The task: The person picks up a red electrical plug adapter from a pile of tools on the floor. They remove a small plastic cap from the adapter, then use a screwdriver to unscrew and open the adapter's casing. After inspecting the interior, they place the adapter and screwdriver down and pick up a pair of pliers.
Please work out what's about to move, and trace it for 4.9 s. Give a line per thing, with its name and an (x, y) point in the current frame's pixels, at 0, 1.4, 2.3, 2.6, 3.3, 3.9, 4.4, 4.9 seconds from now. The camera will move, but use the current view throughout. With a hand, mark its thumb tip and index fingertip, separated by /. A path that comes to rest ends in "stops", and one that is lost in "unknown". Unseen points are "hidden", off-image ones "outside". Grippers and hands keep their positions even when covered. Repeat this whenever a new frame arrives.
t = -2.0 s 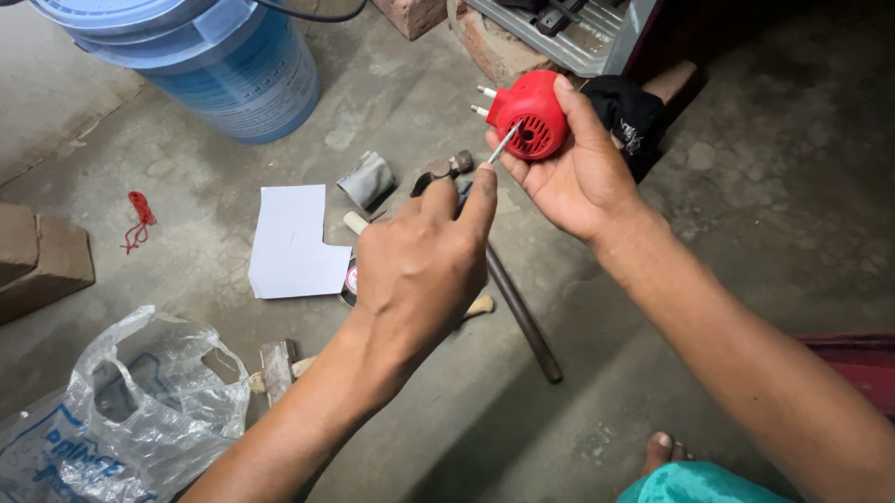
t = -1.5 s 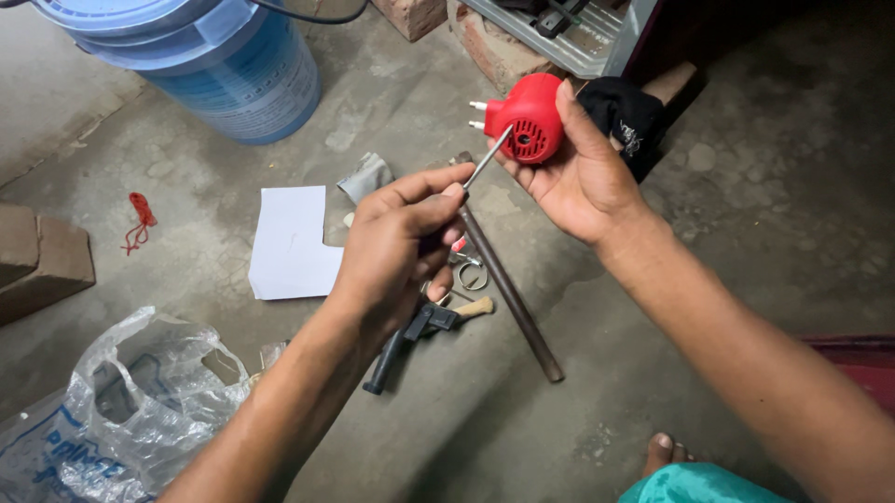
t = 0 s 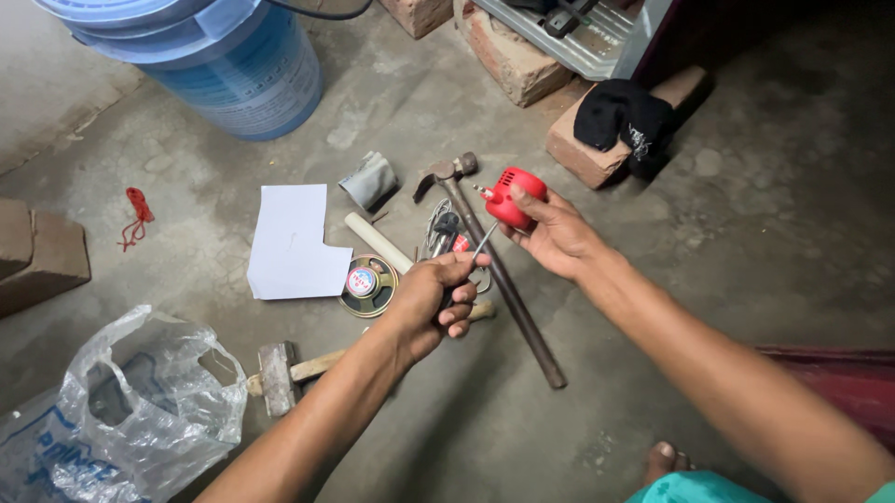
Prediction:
red plug adapter: (515, 197) (534, 157) (514, 176) (509, 191) (500, 217) (546, 217) stops
black-handled screwdriver: (470, 261) (476, 197) (461, 255) (454, 250) (474, 263) (515, 234) (527, 237) (530, 242)
left hand: (464, 261)/(486, 264) (448, 234)/(469, 189) (464, 242)/(479, 239) (459, 253)/(468, 246) (483, 249)/(483, 248) (514, 226)/(516, 230) (523, 222)/(515, 215) (521, 226)/(512, 216)
right hand: (521, 190)/(511, 180) (579, 141)/(528, 124) (540, 156)/(514, 145) (520, 185)/(506, 167) (487, 241)/(498, 199) (527, 235)/(551, 196) (536, 232)/(558, 188) (545, 235)/(554, 188)

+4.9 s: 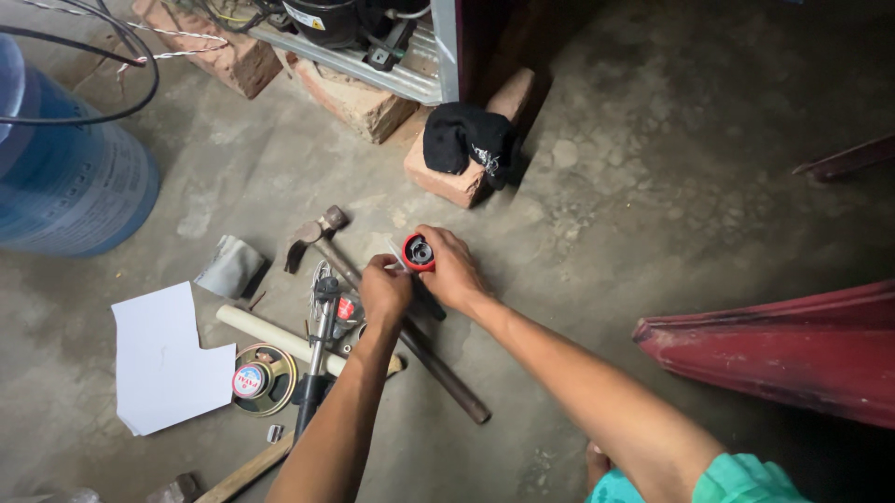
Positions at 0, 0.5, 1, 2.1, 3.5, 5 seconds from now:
red plug adapter: (418, 251) (412, 257) (383, 290) stops
black-handled screwdriver: (417, 284) (415, 297) hidden (362, 380) stops
black folded selfie stick: (316, 361) (316, 361) (316, 361) (255, 420) (273, 432) outside
left hand: (405, 270)/(394, 261) (406, 282)/(399, 261) (345, 323)/(341, 300) (301, 345)/(286, 318) (311, 315)/(310, 308) (239, 316)/(227, 305)
right hand: (427, 274)/(421, 227) (422, 273)/(414, 226) (384, 303)/(359, 271) (367, 341)/(345, 309) (332, 299)/(321, 289) (287, 306)/(271, 237)

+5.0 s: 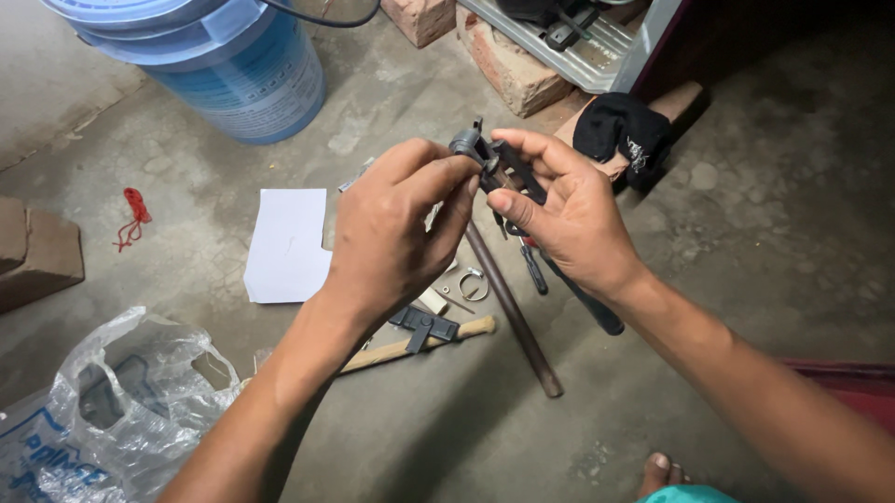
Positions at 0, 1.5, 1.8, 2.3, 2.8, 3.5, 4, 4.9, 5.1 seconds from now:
black folded selfie stick: (538, 231) (537, 238) (534, 242) (531, 240) (531, 243) (523, 224) (539, 250) (520, 259) (526, 268)
left hand: (474, 185)/(473, 171) (450, 151)/(445, 157) (425, 131)/(434, 131) (469, 153)/(464, 151) (445, 143)/(448, 149) (480, 177)/(474, 138) (483, 181)/(486, 154) (490, 163)/(485, 165) (496, 180)/(492, 181)
right hand: (494, 197)/(493, 135) (489, 196)/(491, 116) (483, 188)/(482, 115) (490, 190)/(490, 117) (485, 196)/(482, 129) (520, 179)/(522, 107) (553, 165)/(527, 118) (532, 175)/(518, 127) (534, 173)/(530, 118)

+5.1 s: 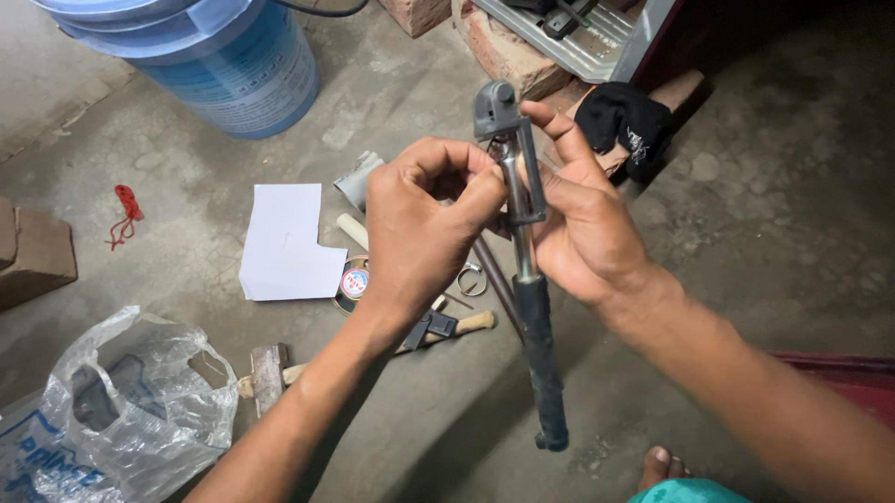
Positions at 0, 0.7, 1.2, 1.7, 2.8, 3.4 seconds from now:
black folded selfie stick: (526, 265) (528, 265) (527, 275) (496, 245) (477, 225) (501, 228)
left hand: (495, 175)/(491, 176) (485, 152)/(486, 164) (478, 167)/(474, 178) (498, 163)/(481, 151) (427, 136)/(431, 144) (465, 168)/(439, 149)
right hand: (533, 167)/(529, 110) (517, 154)/(512, 132) (526, 151)/(511, 160) (520, 156)/(504, 150) (488, 250)/(466, 231) (513, 196)/(473, 203)

